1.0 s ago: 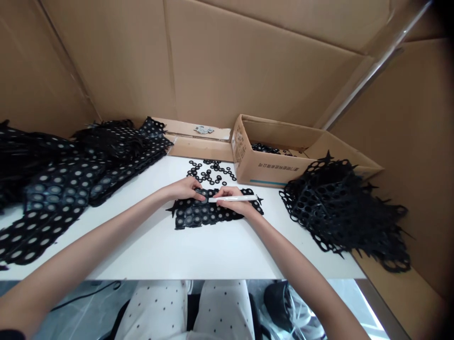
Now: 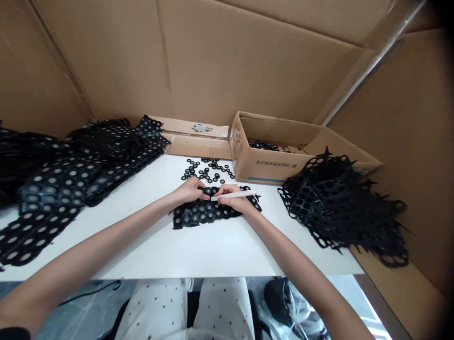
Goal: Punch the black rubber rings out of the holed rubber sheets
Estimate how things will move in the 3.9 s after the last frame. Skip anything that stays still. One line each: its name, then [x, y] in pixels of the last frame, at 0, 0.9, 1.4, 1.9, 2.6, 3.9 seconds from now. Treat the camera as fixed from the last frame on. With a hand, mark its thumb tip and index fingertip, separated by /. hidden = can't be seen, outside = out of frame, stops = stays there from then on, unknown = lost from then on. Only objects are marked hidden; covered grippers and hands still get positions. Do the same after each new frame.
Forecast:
white pen-shaped punching tool: [234, 195] [243, 190] [239, 197] [251, 192] [246, 195] [260, 190]
left hand: [211, 197]/[202, 198] [215, 198]/[206, 193] [214, 198]/[208, 194] [221, 197]/[213, 194] [222, 195]/[218, 194] [228, 195]/[222, 192]
right hand: [219, 200]/[218, 199] [228, 194]/[228, 196] [224, 200]/[224, 198] [237, 193]/[236, 195] [230, 197]/[229, 196] [246, 189]/[246, 192]

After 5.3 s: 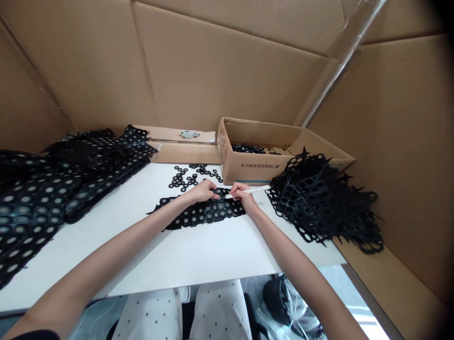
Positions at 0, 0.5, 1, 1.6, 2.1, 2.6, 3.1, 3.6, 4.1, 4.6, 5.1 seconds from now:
white pen-shaped punching tool: [247, 192] [250, 192] [252, 193] [251, 193] [258, 192] [258, 193] [257, 193] [261, 192] [257, 195] [265, 190] [283, 187]
left hand: [221, 197]/[214, 197] [219, 198]/[214, 197] [226, 199]/[219, 197] [225, 197]/[220, 198] [225, 197]/[223, 196] [231, 196]/[226, 196] [230, 194]/[225, 195] [235, 193]/[231, 193] [233, 193]/[229, 194] [209, 194]/[207, 193] [176, 210]/[172, 200]
right hand: [233, 193]/[233, 195] [235, 191]/[235, 194] [239, 196]/[238, 196] [236, 195]/[236, 196] [243, 193]/[244, 194] [243, 195]/[244, 195] [242, 193]/[242, 194] [246, 192]/[246, 193] [242, 195]/[242, 195] [250, 190]/[250, 191] [269, 181]/[265, 183]

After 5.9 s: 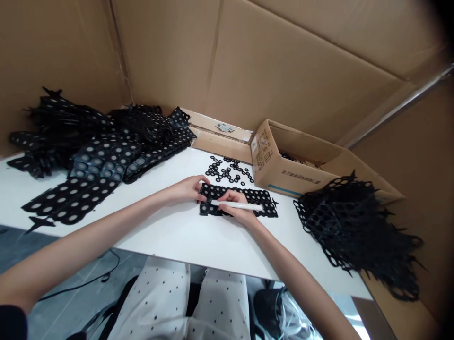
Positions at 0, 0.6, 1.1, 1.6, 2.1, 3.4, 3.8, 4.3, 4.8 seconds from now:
white pen-shaped punching tool: [237, 205] [235, 207] [236, 203] [240, 202] [238, 202] [238, 203] [251, 197] [243, 203] [254, 196]
left hand: [207, 199]/[211, 186] [206, 196]/[205, 180] [205, 196]/[203, 181] [206, 194]/[204, 181] [207, 192]/[203, 179] [216, 191]/[208, 178] [212, 191]/[209, 185] [214, 190]/[204, 184] [210, 190]/[201, 185]
right hand: [220, 206]/[221, 203] [218, 204]/[220, 202] [219, 206]/[219, 202] [225, 204]/[226, 202] [222, 202]/[222, 200] [222, 200]/[223, 199] [234, 197]/[235, 198] [226, 201]/[227, 201] [240, 197]/[243, 199]

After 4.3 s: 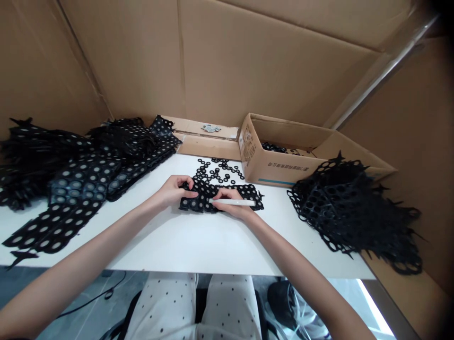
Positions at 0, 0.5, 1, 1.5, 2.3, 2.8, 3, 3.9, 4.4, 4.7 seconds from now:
white pen-shaped punching tool: [233, 202] [243, 194] [240, 197] [242, 196] [242, 199] [251, 193] [252, 193] [246, 196] [252, 197] [259, 198]
left hand: [200, 194]/[190, 190] [197, 195]/[188, 191] [197, 191]/[182, 185] [193, 195]/[186, 191] [195, 187]/[177, 178] [192, 190]/[177, 182] [192, 189]/[176, 181] [202, 190]/[199, 183] [217, 204]/[223, 190] [222, 204]/[224, 190]
right hand: [215, 204]/[217, 203] [229, 197]/[232, 198] [220, 201]/[224, 201] [229, 198]/[231, 198] [224, 202]/[228, 201] [238, 194]/[240, 196] [238, 195]/[240, 197] [229, 201]/[231, 199] [244, 197]/[238, 198] [249, 199]/[243, 200]

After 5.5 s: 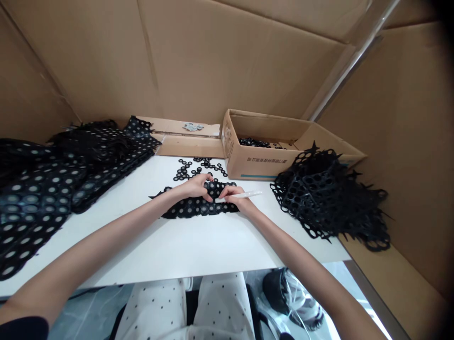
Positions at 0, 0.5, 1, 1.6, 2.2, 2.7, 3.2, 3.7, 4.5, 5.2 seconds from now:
white pen-shaped punching tool: [238, 195] [242, 193] [244, 193] [241, 195] [239, 196] [254, 190] [252, 198] [252, 197] [249, 197] [260, 190]
left hand: [213, 200]/[214, 183] [212, 203]/[211, 192] [218, 200]/[216, 190] [218, 197]/[214, 190] [214, 198]/[218, 183] [213, 201]/[215, 191] [221, 205]/[218, 196] [224, 201]/[221, 191] [225, 197]/[223, 183] [224, 198]/[220, 192]
right hand: [226, 198]/[221, 200] [232, 195]/[228, 197] [235, 196]/[229, 196] [229, 196]/[224, 196] [226, 199]/[223, 197] [239, 193]/[239, 194] [237, 202]/[236, 199] [237, 201]/[235, 198] [235, 200]/[233, 196] [245, 194]/[242, 192]

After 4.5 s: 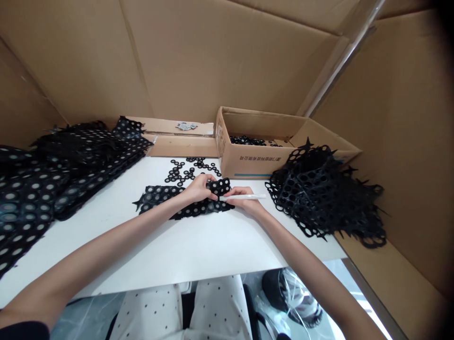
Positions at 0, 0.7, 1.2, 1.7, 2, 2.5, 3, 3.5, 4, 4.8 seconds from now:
black perforated rubber sheet: [188, 202] [187, 203] [188, 202] [188, 202] [187, 201] [189, 202] [188, 202] [189, 202] [191, 200] [202, 200]
white pen-shaped punching tool: [243, 196] [254, 189] [252, 190] [252, 193] [248, 197] [257, 191] [260, 191] [258, 191] [256, 192] [285, 185]
left hand: [218, 198]/[216, 183] [216, 199]/[213, 193] [223, 198]/[221, 187] [225, 196]/[218, 194] [224, 195]/[217, 192] [224, 198]/[223, 194] [230, 198]/[225, 194] [230, 196]/[222, 194] [234, 193]/[224, 192] [176, 212]/[171, 196]
right hand: [228, 200]/[226, 196] [238, 194]/[235, 192] [237, 196]/[234, 194] [236, 197]/[234, 195] [233, 199]/[230, 197] [242, 195]/[241, 195] [245, 194]/[243, 194] [243, 195]/[241, 195] [240, 194]/[239, 193] [271, 180]/[268, 182]

